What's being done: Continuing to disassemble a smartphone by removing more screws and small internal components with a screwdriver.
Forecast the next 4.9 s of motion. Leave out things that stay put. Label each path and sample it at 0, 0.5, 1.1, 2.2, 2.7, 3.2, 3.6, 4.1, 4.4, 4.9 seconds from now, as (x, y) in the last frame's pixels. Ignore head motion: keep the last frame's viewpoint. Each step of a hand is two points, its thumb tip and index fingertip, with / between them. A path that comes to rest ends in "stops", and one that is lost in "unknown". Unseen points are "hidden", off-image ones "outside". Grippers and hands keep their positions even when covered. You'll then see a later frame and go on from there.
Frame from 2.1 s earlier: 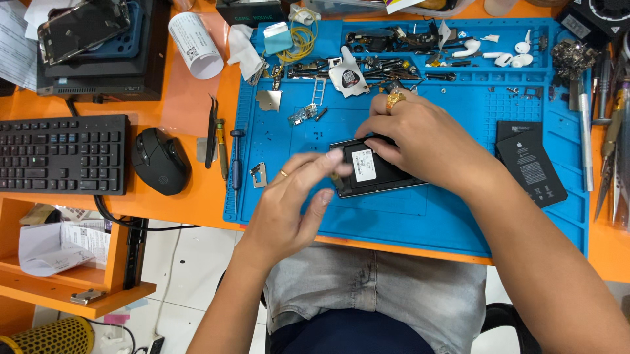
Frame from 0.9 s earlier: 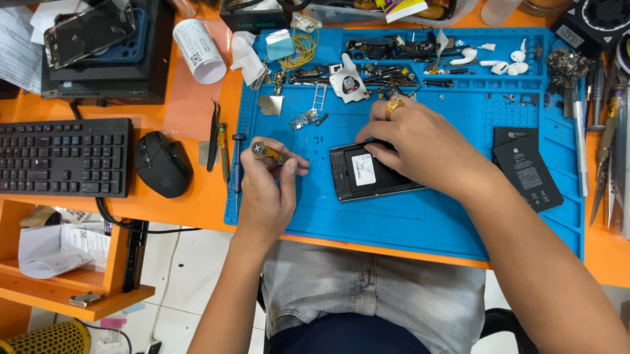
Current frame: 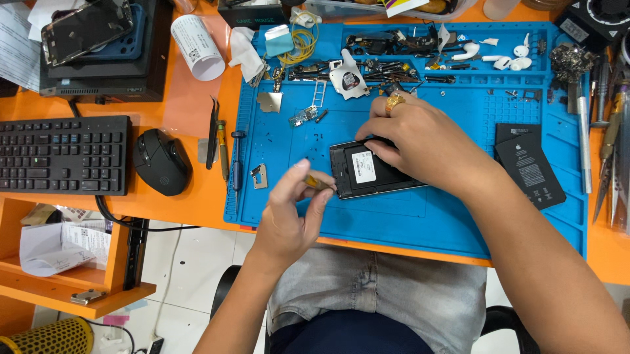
yellow precision screwdriver: (317, 183) (323, 184) (331, 186) (268, 158) (278, 111) (275, 118) (280, 118) (282, 120) (300, 109) (316, 113)
left hand: (328, 196)/(308, 167) (335, 198)/(335, 179) (331, 201)/(323, 170) (286, 159)/(274, 150) (291, 119)/(252, 78) (287, 125)/(246, 90) (293, 126)/(255, 89) (292, 125)/(259, 87) (311, 117)/(265, 72) (326, 120)/(284, 79)
right hand: (371, 145)/(362, 138) (371, 145)/(362, 138) (371, 145)/(362, 138) (371, 143)/(365, 135) (409, 78)/(401, 81) (411, 117)/(407, 104) (418, 136)/(418, 120) (424, 129)/(424, 128) (374, 151)/(367, 127) (369, 145)/(371, 141)

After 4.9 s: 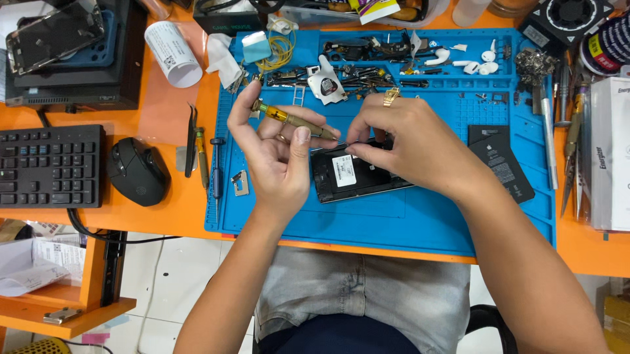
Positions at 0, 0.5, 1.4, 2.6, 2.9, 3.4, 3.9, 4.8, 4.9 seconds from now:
yellow precision screwdriver: (294, 121) (296, 121) (341, 131) (419, 138) (441, 140) (439, 137) (435, 150) (436, 146) (424, 143)
black smartphone with open back and white label: (372, 171) (371, 171) (376, 164) (389, 173) (381, 163) (383, 163) (373, 165) stops
left hand: (304, 127)/(261, 87) (308, 129)/(265, 88) (356, 145)/(332, 99) (446, 150)/(467, 130) (435, 137)/(466, 127) (439, 143)/(465, 123) (453, 157)/(470, 131) (426, 149)/(463, 129) (438, 158)/(447, 124)
right hand: (349, 151)/(351, 147) (348, 153)/(348, 148) (408, 137)/(403, 129) (421, 133)/(417, 141) (437, 137)/(435, 143) (432, 137)/(428, 141) (422, 127)/(433, 144) (440, 135)/(418, 141) (414, 127)/(412, 140)

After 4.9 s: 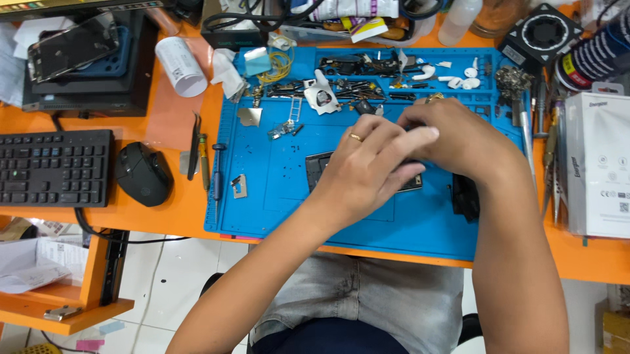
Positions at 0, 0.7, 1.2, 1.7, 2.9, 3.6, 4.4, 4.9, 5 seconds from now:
yellow precision screwdriver: (409, 149) (339, 127) (263, 121) (261, 120) (259, 120) (250, 120) (269, 129) stops
black smartphone with open back and white label: (363, 173) (370, 170) (369, 172) (395, 123) (373, 183) (372, 187) (370, 192) stops
left hand: (424, 164)/(429, 132) (349, 145)/(336, 97) (276, 125)/(239, 91) (276, 124)/(238, 89) (273, 126)/(233, 91) (263, 120)/(220, 89) (281, 132)/(248, 100) (287, 135)/(253, 101) (288, 136)/(253, 101)
right hand: (404, 136)/(403, 149) (392, 185)/(393, 136) (400, 180)/(403, 150) (405, 89)/(441, 49) (350, 174)/(329, 148) (350, 170)/(338, 154) (318, 171)/(315, 155) (318, 165)/(324, 162) (318, 166)/(324, 161)

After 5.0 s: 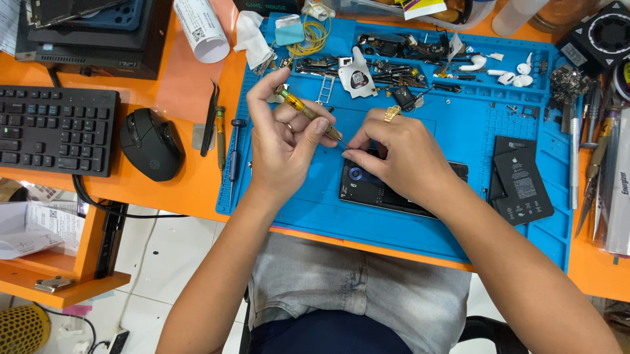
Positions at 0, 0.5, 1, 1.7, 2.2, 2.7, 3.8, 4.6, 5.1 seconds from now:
yellow precision screwdriver: (307, 111) (317, 123) (339, 139) (328, 126) (351, 131) (356, 124) (305, 109) (307, 120) (309, 121)
left hand: (323, 120)/(288, 75) (334, 132)/(301, 90) (354, 155)/(338, 116) (343, 139)/(320, 100) (353, 140)/(360, 111) (359, 128)/(370, 104) (320, 119)/(294, 72) (318, 125)/(279, 84) (325, 129)/(284, 86)
right hand: (345, 155)/(353, 151) (352, 153)/(353, 148) (375, 162)/(375, 149) (377, 159)/(358, 148) (377, 160)/(359, 153) (376, 160)/(359, 156) (375, 159)/(356, 151) (349, 168)/(349, 153) (352, 159)/(360, 158)

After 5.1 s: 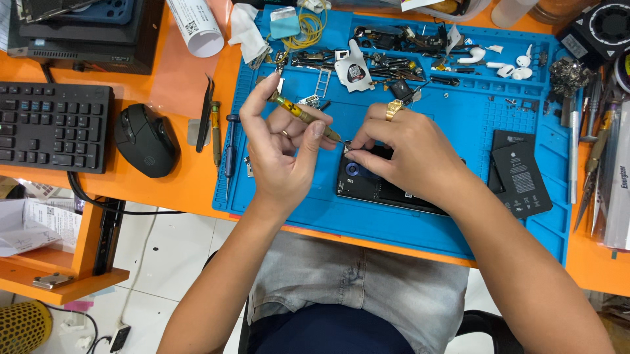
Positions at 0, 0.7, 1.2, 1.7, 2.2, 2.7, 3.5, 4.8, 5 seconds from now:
yellow precision screwdriver: (304, 116) (327, 120) (341, 118) (360, 124) (356, 111) (362, 116) (298, 92) (308, 103) (312, 110)
left hand: (320, 123)/(278, 80) (341, 135)/(315, 91) (354, 134)/(340, 91) (369, 138)/(373, 102) (364, 122)/(370, 94) (361, 124)/(380, 90) (306, 101)/(275, 48) (325, 111)/(276, 64) (325, 114)/(278, 70)
right hand: (349, 154)/(357, 153) (374, 151)/(367, 139) (376, 149)/(370, 145) (373, 152)/(367, 141) (371, 157)/(368, 145) (375, 153)/(372, 144) (373, 152)/(364, 147) (356, 147)/(352, 131) (356, 150)/(355, 139)

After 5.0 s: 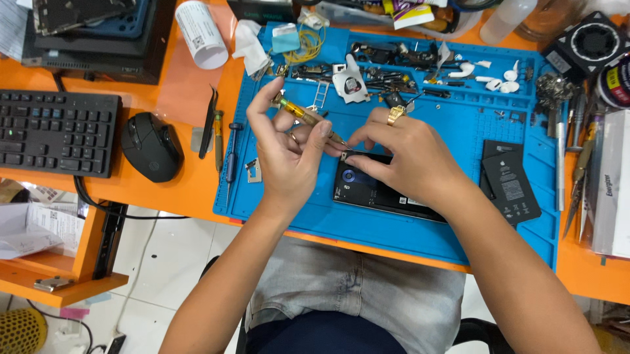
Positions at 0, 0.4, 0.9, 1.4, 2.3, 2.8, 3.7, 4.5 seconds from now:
yellow precision screwdriver: (310, 119) (309, 120) (310, 125) (320, 175) (337, 183) (340, 180) (337, 183) (280, 113)
black smartphone with open back and white label: (392, 193) (391, 193) (393, 188) (393, 190) (395, 190) (395, 189) (395, 190) (385, 176)
left hand: (322, 123)/(279, 82) (324, 124)/(280, 85) (326, 131)/(283, 91) (330, 182)/(317, 153) (350, 195)/(351, 168) (350, 193)/(358, 167) (344, 191)/(350, 166) (294, 121)/(262, 84)
right hand: (352, 158)/(351, 147) (355, 154)/(357, 151) (360, 158)/(359, 141) (366, 158)/(360, 151) (367, 158)/(361, 151) (365, 158)/(360, 151) (365, 158)/(358, 149) (357, 206)/(342, 141)

